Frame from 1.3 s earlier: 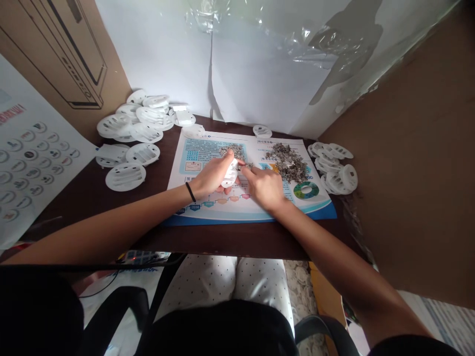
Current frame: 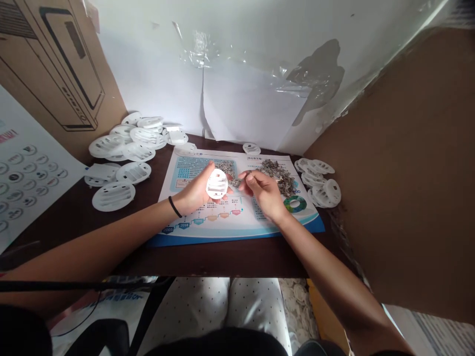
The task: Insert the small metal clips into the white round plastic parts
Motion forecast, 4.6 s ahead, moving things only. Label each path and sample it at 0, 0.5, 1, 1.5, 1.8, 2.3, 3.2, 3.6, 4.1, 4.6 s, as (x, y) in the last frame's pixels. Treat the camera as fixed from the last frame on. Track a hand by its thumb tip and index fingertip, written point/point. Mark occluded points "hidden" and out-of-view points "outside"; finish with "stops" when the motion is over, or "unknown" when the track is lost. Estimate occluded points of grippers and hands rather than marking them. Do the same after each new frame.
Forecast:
left hand: (214, 160)/(232, 178) (213, 160)/(232, 175) (211, 158)/(230, 174) (215, 158)/(235, 174) (219, 161)/(235, 173) (221, 165)/(235, 173) (225, 168)/(236, 178) (224, 168)/(235, 178) (227, 171)/(234, 178) (221, 166)/(233, 176)
right hand: (247, 174)/(239, 180) (234, 188)/(238, 190) (232, 192)/(227, 186) (236, 184)/(232, 191) (236, 186)/(229, 191) (236, 186)/(229, 190) (236, 188)/(227, 187) (237, 189)/(227, 187) (237, 188)/(227, 193) (237, 188)/(226, 187)

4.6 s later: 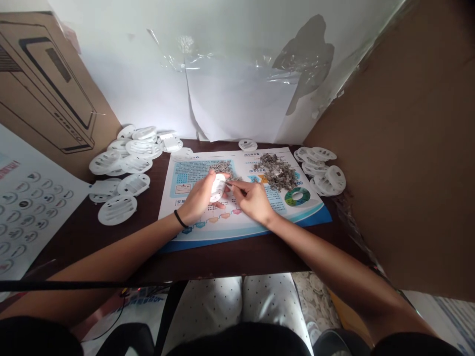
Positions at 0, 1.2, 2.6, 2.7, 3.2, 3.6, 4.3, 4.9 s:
thin metal tool: (229, 184) (230, 185) (231, 186) (231, 186) (231, 187) (231, 186) (237, 178) (239, 176)
left hand: (215, 168)/(230, 176) (216, 169)/(231, 178) (220, 170)/(232, 180) (220, 171)/(232, 180) (223, 175)/(232, 181) (220, 171)/(231, 180) (235, 199)/(221, 155) (227, 182)/(226, 188)
right hand: (234, 188)/(224, 188) (235, 189)/(230, 198) (235, 191)/(233, 202) (235, 191)/(233, 202) (235, 190)/(231, 201) (235, 188)/(232, 198) (231, 181)/(235, 188) (238, 174)/(238, 188)

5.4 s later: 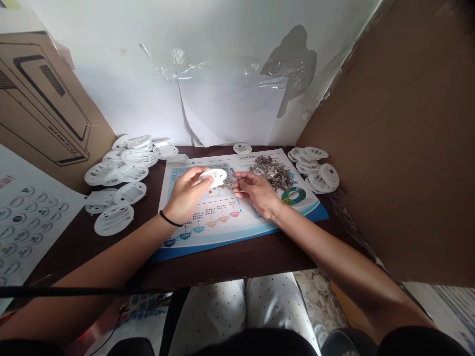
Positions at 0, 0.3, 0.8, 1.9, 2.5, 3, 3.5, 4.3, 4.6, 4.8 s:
white round plastic part: (214, 178) (219, 176) (222, 202) (204, 189) (205, 191) (209, 190) (211, 190) (212, 188) (217, 189) (224, 190)
thin metal tool: (234, 176) (232, 178) (229, 183) (216, 197) (216, 198) (218, 203) (218, 203) (220, 214) stops
left hand: (215, 177)/(209, 173) (214, 177)/(211, 176) (219, 175)/(236, 191) (201, 175)/(201, 178) (203, 178)/(202, 180) (214, 184)/(219, 185) (215, 181)/(221, 184) (208, 171)/(215, 170) (219, 180)/(218, 178) (214, 171)/(217, 179)
right hand: (237, 181)/(239, 179) (238, 179)/(239, 182) (228, 183)/(229, 188) (221, 199)/(213, 204) (221, 201)/(217, 209) (222, 209)/(221, 215) (221, 209)/(221, 217) (218, 193)/(216, 187) (223, 188)/(225, 185) (230, 179)/(227, 181)

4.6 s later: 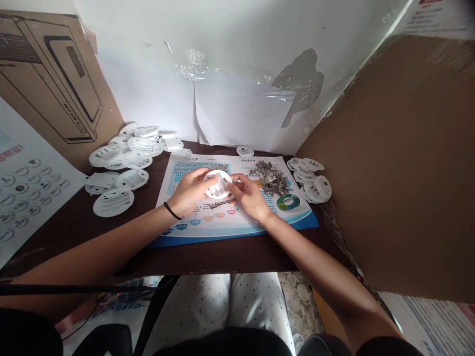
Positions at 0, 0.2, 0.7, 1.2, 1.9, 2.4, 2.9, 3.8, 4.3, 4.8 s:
white round plastic part: (218, 185) (225, 187) (222, 192) (222, 189) (220, 189) (221, 192) (223, 186) (228, 191) stops
small metal clip: hidden hidden hidden hidden (268, 168) (247, 185) (239, 187) (240, 177) (240, 181) (237, 183)
left hand: (222, 176)/(220, 175) (218, 167)/(219, 176) (221, 179)/(232, 188) (218, 177)/(231, 184) (219, 176)/(229, 183) (221, 176)/(231, 185) (221, 177)/(230, 176) (225, 179)/(233, 181) (225, 180)/(234, 180) (227, 183)/(232, 177)
right hand: (225, 184)/(226, 183) (232, 176)/(228, 178) (249, 169)/(242, 165) (271, 178)/(269, 180) (267, 168)/(269, 169) (249, 173)/(249, 176) (235, 185)/(240, 186) (241, 177)/(244, 178) (240, 181)/(239, 183) (240, 184)/(239, 188)

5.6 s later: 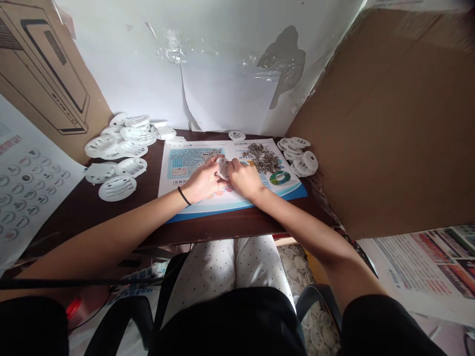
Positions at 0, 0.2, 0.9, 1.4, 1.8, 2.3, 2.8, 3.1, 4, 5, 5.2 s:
white round plastic part: (223, 168) (223, 167) (226, 167) (226, 166) (224, 166) (223, 161) (217, 157) (218, 157) (217, 157) (224, 167) (226, 169)
left hand: (222, 163)/(225, 157) (222, 161)/(224, 156) (223, 158)/(226, 155) (226, 160)/(229, 153) (225, 159)/(227, 153) (220, 154)/(223, 150) (214, 148)/(218, 147) (213, 146)/(221, 148) (206, 144)/(220, 150) (222, 157)/(228, 156) (227, 161)/(228, 156)
right hand: (232, 171)/(229, 170) (233, 165)/(230, 167) (232, 162)/(227, 162) (232, 162)/(228, 162) (230, 163)/(226, 165) (230, 160)/(225, 161) (227, 163)/(220, 154) (229, 159)/(222, 155) (227, 157)/(225, 159) (226, 165)/(226, 166) (227, 165)/(226, 170)

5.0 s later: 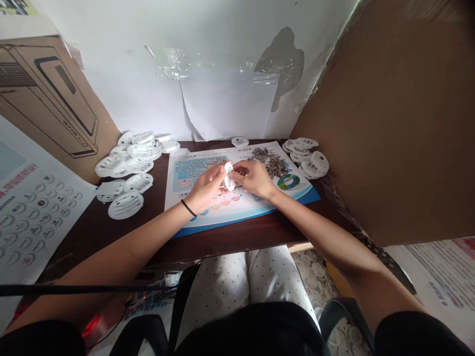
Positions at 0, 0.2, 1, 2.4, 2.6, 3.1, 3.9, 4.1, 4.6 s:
right hand: (230, 174)/(231, 175) (232, 174)/(231, 178) (237, 164)/(233, 166) (236, 168)/(231, 168) stops

